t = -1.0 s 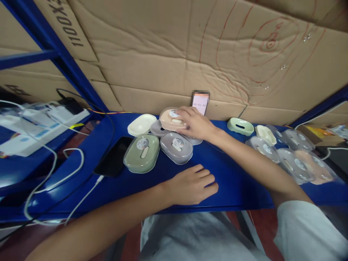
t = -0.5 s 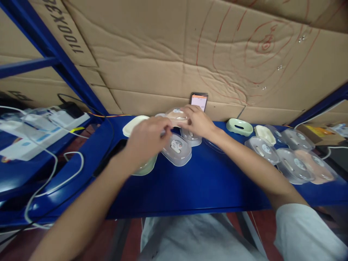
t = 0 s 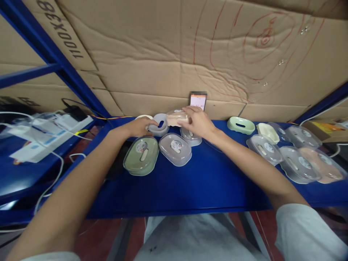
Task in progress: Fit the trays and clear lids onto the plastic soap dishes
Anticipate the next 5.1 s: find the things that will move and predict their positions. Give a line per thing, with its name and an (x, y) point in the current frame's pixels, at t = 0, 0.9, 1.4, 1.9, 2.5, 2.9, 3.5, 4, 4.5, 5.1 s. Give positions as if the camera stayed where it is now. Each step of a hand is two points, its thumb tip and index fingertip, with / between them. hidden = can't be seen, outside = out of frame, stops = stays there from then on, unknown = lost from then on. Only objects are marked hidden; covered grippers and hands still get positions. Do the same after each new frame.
peach slotted soap dish: (177, 120) (158, 125) (161, 125) stops
clear lid with sticker: (178, 114) (159, 120) stops
grey slotted soap dish: hidden (141, 112) (186, 161) (206, 167) (207, 168) (220, 159) (201, 182) (198, 182) (195, 179) (194, 180)
cream drip tray: (144, 118) (144, 118) (144, 118) (137, 124) (141, 118) (192, 177) (201, 183) hidden hidden hidden
clear lid with sticker: hidden (218, 138) (218, 138) (218, 138) (218, 138) (218, 138) (218, 138) (217, 139) (194, 174) (194, 176)
right hand: (179, 122)/(181, 109) (168, 124)/(164, 119) (197, 167)/(188, 157) (211, 171)/(205, 161) (212, 168)/(206, 155) (224, 174)/(216, 160) (206, 207)/(197, 191) (216, 148)/(216, 135) (201, 198)/(191, 174) (201, 201)/(189, 178)

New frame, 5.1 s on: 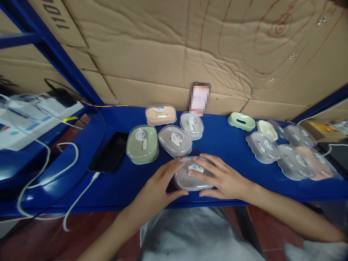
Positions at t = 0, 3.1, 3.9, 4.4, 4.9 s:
grey slotted soap dish: (195, 175) (173, 114) stops
clear lid with sticker: (195, 170) (173, 108) stops
green slotted soap dish: (241, 121) (201, 180) (196, 180) (191, 176) (192, 172)
cream drip tray: (267, 130) (267, 130) (201, 156) (202, 189) (196, 183)
clear lid with sticker: (279, 130) (247, 124) (230, 131) stops
left hand: (184, 189)/(185, 162) (185, 191)/(191, 186) (184, 193)/(187, 187) (188, 193)/(189, 189) (188, 189)/(191, 185)
right hand: (200, 195)/(189, 172) (241, 125)/(240, 121) (221, 177)/(207, 186) (214, 195)/(200, 172) (208, 183)/(198, 174)

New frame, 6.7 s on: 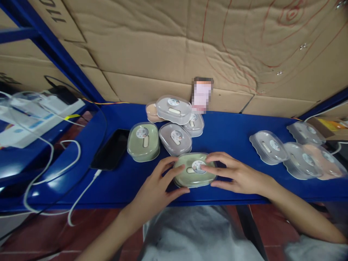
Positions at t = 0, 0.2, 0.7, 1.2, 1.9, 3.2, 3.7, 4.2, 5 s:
grey slotted soap dish: (174, 111) (174, 111) (174, 111) (174, 111) (174, 111) (177, 110) (176, 105) (176, 103) (222, 147)
clear lid with sticker: (173, 104) (173, 104) (173, 104) (173, 104) (173, 104) (174, 105) (170, 110) (173, 115) (214, 159)
green slotted soap dish: (194, 171) (194, 171) (192, 172) (192, 171) (217, 149) (228, 126) stops
clear lid with sticker: (196, 167) (196, 168) (195, 169) (194, 169) (220, 146) (230, 122) stops
peach soap dish with clear lid: (326, 162) (326, 162) (326, 162) (326, 162) (326, 162) (285, 143) (278, 144) stops
left hand: (186, 188)/(186, 168) (186, 190)/(183, 170) (184, 192)/(182, 172) (185, 192)/(184, 174) (182, 184)/(186, 167) (171, 120)/(164, 101) (164, 120)/(161, 105) (170, 123)/(165, 112) (209, 175)/(213, 153)
right hand: (214, 185)/(201, 170) (212, 185)/(200, 170) (210, 184)/(195, 179) (205, 185)/(192, 178) (225, 161)/(218, 146) (289, 123)/(289, 120) (293, 123)/(285, 119) (285, 122)/(272, 124) (290, 144)/(281, 132)

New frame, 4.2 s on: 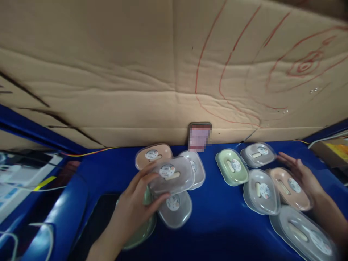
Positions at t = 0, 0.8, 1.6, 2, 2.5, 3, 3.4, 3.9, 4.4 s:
grey slotted soap dish: (172, 177) (231, 235) (234, 222) (228, 229) (225, 245) stops
cream drip tray: hidden (188, 206) (190, 253) (204, 256) outside stops
clear lid with sticker: (169, 172) (224, 229) (228, 200) (222, 202) (232, 193) stops
green slotted soap dish: (141, 226) (141, 226) (141, 226) (141, 226) (137, 219) (141, 222) (137, 223) (139, 223) (136, 225)
clear lid with sticker: (132, 208) (132, 208) (132, 208) (132, 208) (135, 207) (136, 202) (131, 202) (134, 202) (132, 199)
grey slotted soap dish: (175, 208) (175, 208) (175, 208) (175, 208) (175, 208) (171, 206) (172, 215) (173, 200) (170, 224)
clear lid with sticker: (173, 203) (173, 203) (173, 203) (173, 203) (173, 203) (173, 196) (173, 198) (175, 184) (174, 189)
left hand: (166, 191)/(159, 175) (221, 260)/(224, 241) outside/(214, 253) outside/(230, 244) (160, 231)/(149, 213) (140, 226)/(133, 209) (159, 238)/(150, 227) (147, 245)/(143, 229) (139, 238)/(137, 219)
right hand: (296, 157)/(280, 154) (317, 217)/(303, 196) (234, 226)/(232, 204) (229, 223)/(223, 202) (198, 253)/(187, 235) (175, 208)/(176, 192) (178, 205)/(178, 189) (168, 221)/(166, 205) (174, 211)/(171, 204)

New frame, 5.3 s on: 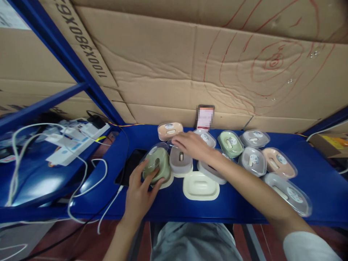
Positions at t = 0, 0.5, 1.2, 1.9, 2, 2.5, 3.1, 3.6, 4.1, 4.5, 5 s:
peach slotted soap dish: (170, 133) (170, 133) (166, 134) (180, 130) stops
green slotted soap dish: (157, 165) (156, 165) (156, 166) (155, 158) stops
clear lid with sticker: (153, 152) (151, 152) (151, 152) (147, 147) stops
grey slotted soap dish: (181, 159) (181, 159) (181, 159) (181, 159) (185, 161) (186, 142) stops
cream drip tray: (182, 173) (182, 173) (182, 173) (182, 173) (182, 173) (182, 173) (185, 183) (192, 170) (189, 172) stops
clear lid with sticker: (205, 136) (205, 136) (205, 136) (205, 137) (207, 139) (214, 135) (218, 133) hidden hidden hidden hidden
left hand: (160, 177)/(160, 169) (160, 177)/(159, 170) (159, 177)/(158, 170) (179, 185)/(179, 170) (185, 183)/(187, 170) (183, 161)/(184, 153) (190, 200)/(192, 183) (183, 185)/(193, 174) (196, 195)/(203, 182) (208, 206)/(220, 194) (207, 204)/(216, 194)
right hand: (174, 143)/(173, 144) (170, 127)/(166, 127) (167, 138)/(162, 134) (205, 148)/(204, 135) (206, 142)/(205, 133) (213, 146)/(207, 145) (203, 149)/(207, 148) (216, 141)/(211, 137) (226, 176)/(218, 162) (252, 161)/(251, 151) (247, 173)/(244, 163)

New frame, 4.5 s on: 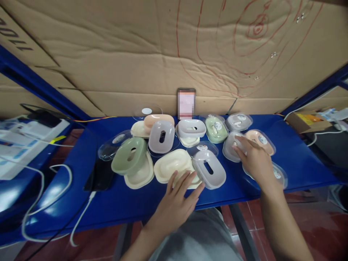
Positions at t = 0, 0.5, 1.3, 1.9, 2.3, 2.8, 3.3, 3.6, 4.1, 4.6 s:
clear lid with sticker: (218, 126) (218, 126) (214, 125) (215, 116) (215, 116) (215, 116) hidden hidden hidden hidden
clear lid with sticker: (237, 143) (238, 139) hidden hidden (240, 135) stops
grey slotted soap dish: (275, 175) (275, 175) (275, 175) (275, 175) (275, 175) (265, 174) (183, 174) (180, 168) (191, 125) (196, 122)
clear lid with sticker: (277, 174) (277, 174) (277, 174) (277, 174) (277, 174) (273, 177) (206, 142) (204, 132) hidden hidden
cream drip tray: hidden hidden hidden hidden hidden hidden (183, 174) (182, 167) (157, 127) (162, 125)
left hand: (194, 196)/(205, 183) (192, 195)/(201, 184) (192, 196)/(200, 185) (192, 197)/(200, 186) (192, 195)/(200, 184) (208, 209)/(216, 194) (184, 182)/(161, 156) (181, 175)/(159, 149) (165, 134)/(145, 115) (164, 136)/(158, 123)
right hand: (235, 146)/(234, 135) (231, 158)/(228, 148) (219, 133)/(213, 123) (213, 138)/(210, 129) (249, 134)/(243, 125) (260, 185)/(270, 162) (203, 151)/(205, 130) (192, 176)/(181, 151) (193, 132)/(188, 126) (258, 149)/(260, 139)

